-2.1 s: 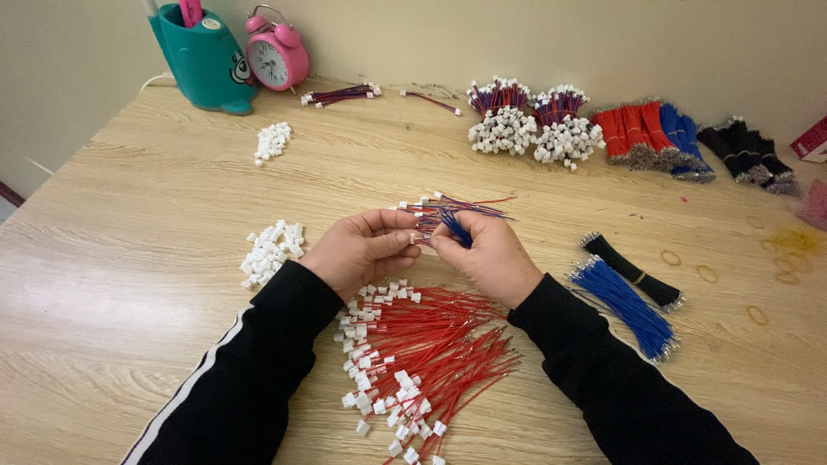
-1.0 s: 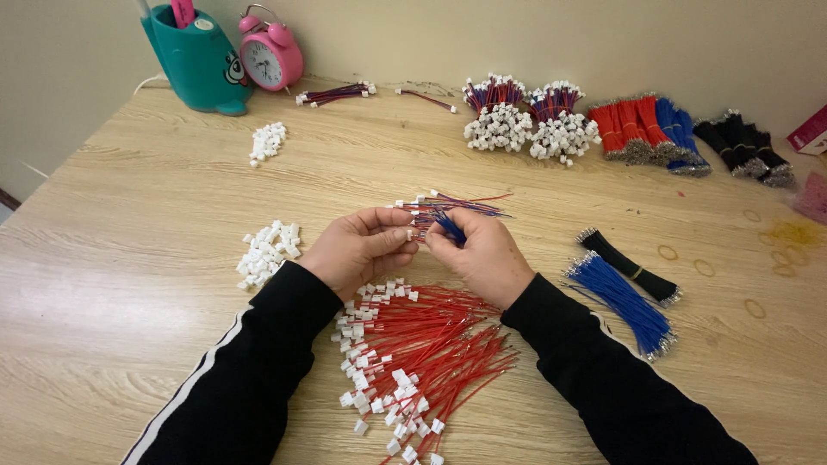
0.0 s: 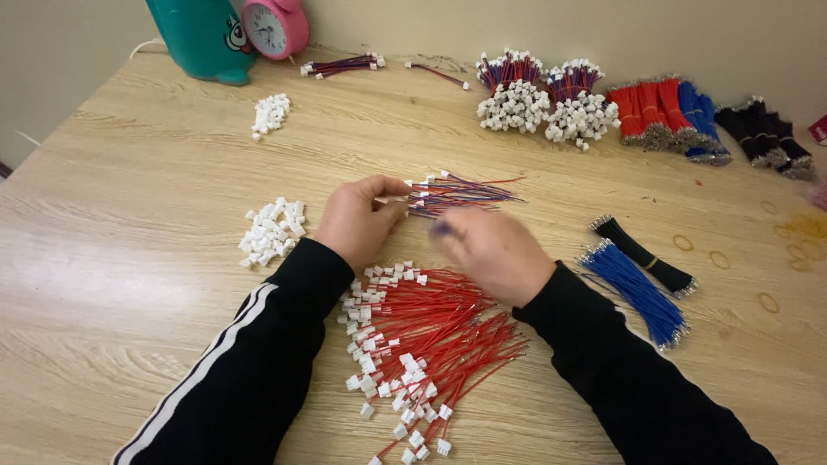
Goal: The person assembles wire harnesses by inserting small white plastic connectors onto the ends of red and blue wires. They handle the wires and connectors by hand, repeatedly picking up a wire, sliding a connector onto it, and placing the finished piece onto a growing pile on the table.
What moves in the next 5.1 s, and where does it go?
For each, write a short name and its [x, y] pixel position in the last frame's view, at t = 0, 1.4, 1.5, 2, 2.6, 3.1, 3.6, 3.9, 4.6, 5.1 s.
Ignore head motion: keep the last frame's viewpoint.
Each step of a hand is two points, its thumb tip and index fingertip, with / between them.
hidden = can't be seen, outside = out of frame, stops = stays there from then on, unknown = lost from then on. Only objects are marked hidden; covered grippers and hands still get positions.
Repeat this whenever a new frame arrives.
bunch of blue wires: [442, 230] [452, 231] [451, 221] [444, 212] [462, 209] [459, 211] [456, 215] [451, 198] [439, 218] [438, 218]
red wire with white connector: hidden [433, 242] [430, 230] [441, 235] [442, 229] [434, 221] [435, 216] [440, 194] hidden hidden
red wire with white connector: hidden hidden hidden hidden hidden hidden hidden [456, 267] [442, 267] [437, 241]
left hand: [406, 211]/[409, 194] [422, 242]/[428, 230] [424, 236]/[431, 225] [428, 221]/[430, 217] [418, 208]/[424, 213] [419, 207]/[425, 213] [427, 210]/[430, 216] [428, 200]/[431, 201] [418, 256]/[415, 248] [417, 227]/[421, 217]
right hand: [438, 236]/[441, 240] [440, 243]/[444, 246] [435, 230]/[441, 239] [440, 218]/[441, 235] [442, 213]/[441, 217] [441, 211]/[441, 220] [441, 222]/[444, 225] [443, 197]/[442, 208] [441, 227]/[440, 233] [441, 229]/[439, 233]

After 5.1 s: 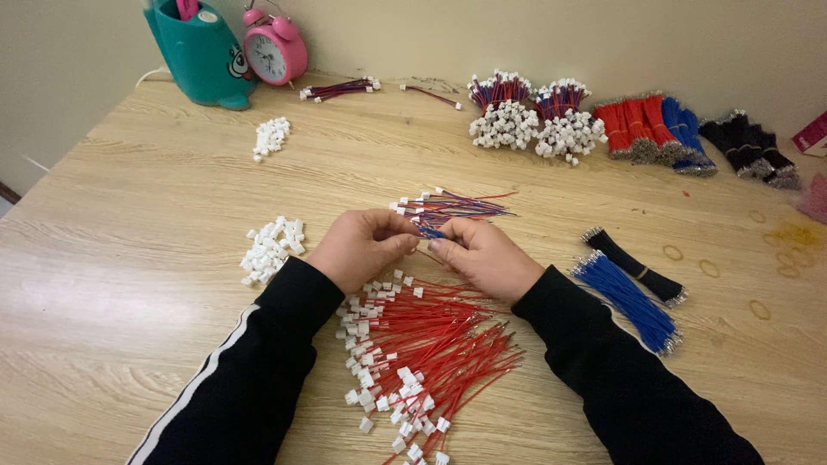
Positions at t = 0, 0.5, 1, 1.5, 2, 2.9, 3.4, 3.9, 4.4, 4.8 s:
bunch of blue wires: [433, 234] [443, 229] [454, 232] [453, 233] [448, 230] [439, 220] [430, 233] [440, 235] [454, 228] [453, 228]
red wire with white connector: [432, 256] [434, 252] [428, 245] [428, 244] [428, 239] [421, 224] hidden hidden hidden hidden
red wire with white connector: hidden hidden hidden hidden hidden hidden [436, 267] [431, 254] [428, 241] [427, 238]
left hand: [413, 242]/[416, 232] [419, 241]/[421, 240] [411, 232]/[416, 231] [413, 234]/[416, 233] [413, 227]/[414, 225] [405, 234]/[406, 219] [402, 256]/[408, 246] [418, 238]/[417, 235] [412, 233]/[419, 228] [411, 235]/[418, 227]
right hand: [436, 244]/[434, 248] [431, 242]/[428, 242] [438, 245]/[436, 240] [437, 246]/[435, 240] [431, 240]/[437, 235] [437, 226]/[435, 223] [439, 244]/[433, 249] [438, 242]/[434, 243] [436, 233]/[433, 229] [437, 237]/[438, 236]

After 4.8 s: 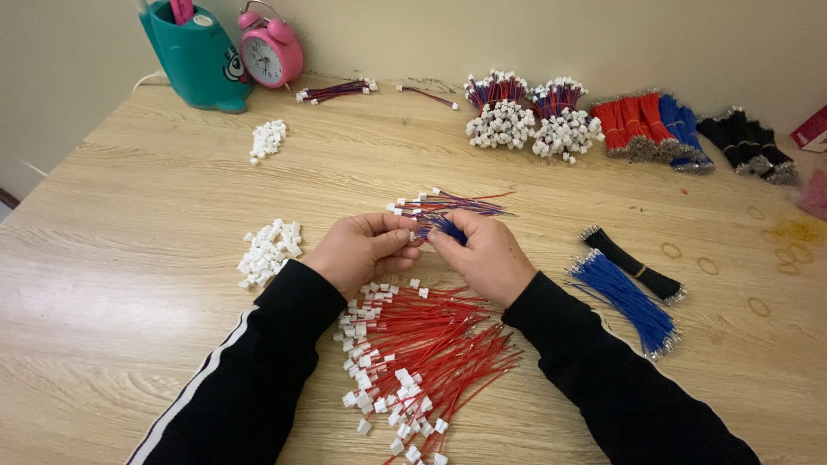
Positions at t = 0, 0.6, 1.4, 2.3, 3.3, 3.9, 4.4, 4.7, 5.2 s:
bunch of blue wires: [450, 229] [450, 228] [453, 204] [436, 232] [454, 230] stops
red wire with white connector: [424, 239] [423, 237] [431, 217] hidden hidden hidden hidden hidden hidden
red wire with white connector: hidden hidden [450, 284] [423, 245] stops
right hand: [434, 237]/[435, 236] [432, 236]/[435, 239] [449, 206]/[443, 208] [432, 239]/[427, 247] [436, 244]/[436, 238] [431, 247]/[435, 241] [438, 240]/[434, 236] [433, 245]/[432, 241] [431, 246]/[434, 244]

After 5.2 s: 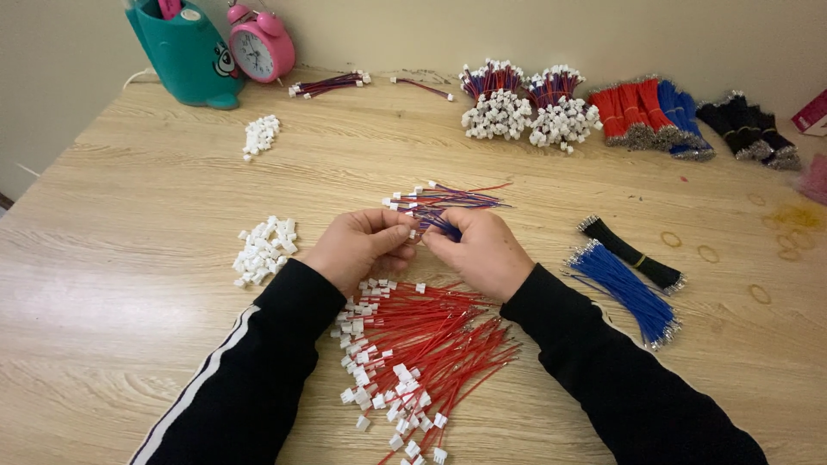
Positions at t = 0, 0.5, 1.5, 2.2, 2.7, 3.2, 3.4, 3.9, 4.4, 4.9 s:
bunch of blue wires: [446, 227] [442, 227] [425, 226] [426, 227] [445, 224] [448, 224] [448, 224] [446, 226] [448, 193] [426, 264]
red wire with white connector: [456, 284] [456, 284] [437, 258] [421, 241] [421, 238] [418, 234] [420, 235] [421, 235] [425, 213] [438, 230]
left hand: [408, 232]/[412, 229] [414, 233]/[417, 229] [413, 256]/[417, 243] [414, 233]/[413, 231] [413, 234]/[415, 231] [404, 231]/[415, 222] [404, 230]/[415, 222] [411, 234]/[418, 222] [399, 221]/[405, 210] [397, 234]/[407, 220]
right hand: [427, 240]/[430, 238] [428, 240]/[429, 237] [430, 235]/[430, 243] [429, 239]/[427, 242] [430, 234]/[430, 235] [430, 235]/[431, 235] [428, 237]/[430, 236] [426, 239]/[432, 239] [442, 195]/[442, 207] [421, 281]/[434, 276]

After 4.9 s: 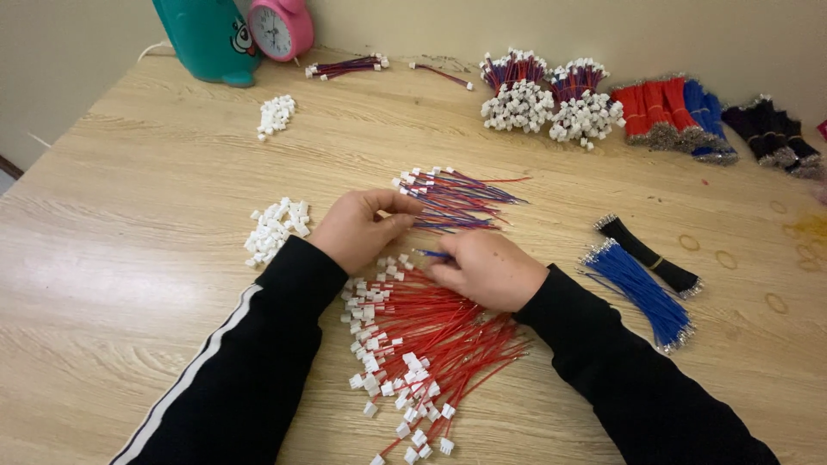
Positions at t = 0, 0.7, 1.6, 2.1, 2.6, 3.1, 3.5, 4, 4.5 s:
bunch of blue wires: [438, 256] [464, 229] [439, 219] [445, 219] [458, 223] [458, 224] [457, 224] [453, 220] [448, 210]
red wire with white connector: hidden [435, 245] [430, 240] [433, 245] [426, 229] [428, 229] [428, 229] stops
left hand: [410, 224]/[420, 211] [401, 235]/[412, 231] [412, 223]/[414, 211] [421, 230]/[423, 224] [410, 219]/[415, 214] [411, 217]/[416, 216] [415, 219]/[419, 217] [419, 215]/[421, 210] [414, 224]/[412, 210]
right hand: [433, 272]/[446, 268] [450, 246]/[454, 250] [438, 230]/[441, 239] [437, 227]/[438, 234] [440, 232]/[439, 228] [439, 235]/[439, 229] [436, 233]/[439, 228] [434, 226]/[432, 229] [443, 220]/[445, 218]

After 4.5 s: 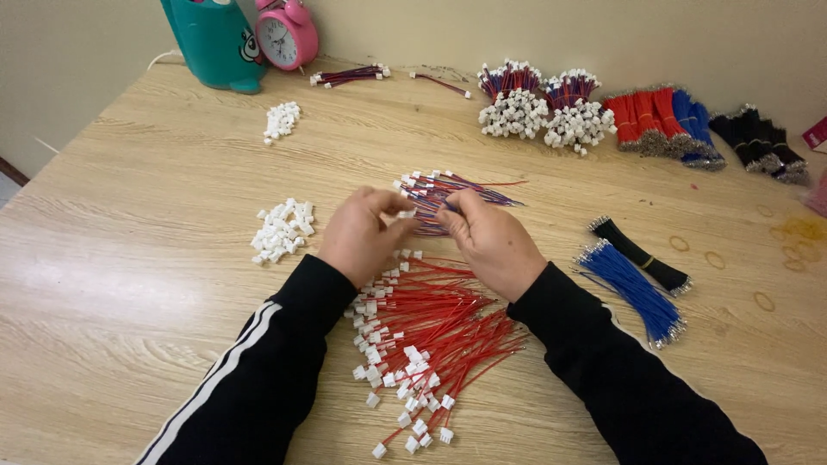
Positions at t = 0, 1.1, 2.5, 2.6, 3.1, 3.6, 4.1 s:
bunch of blue wires: [447, 207] [435, 229] [450, 226] [449, 223] [451, 224] [439, 206] [434, 218]
red wire with white connector: [447, 261] [431, 239] [429, 231] [428, 229] [430, 230] [427, 219] hidden
left hand: [414, 222]/[412, 208] [427, 236]/[429, 229] [416, 229]/[423, 220] [417, 228]/[423, 219] [421, 226]/[428, 219] [409, 229]/[413, 212] [409, 258]/[409, 248]
right hand: [442, 216]/[444, 215] [433, 243]/[435, 241] [436, 231]/[436, 232] [438, 230]/[438, 231] [438, 229]/[436, 231] [445, 208]/[439, 208] [440, 221]/[435, 232]

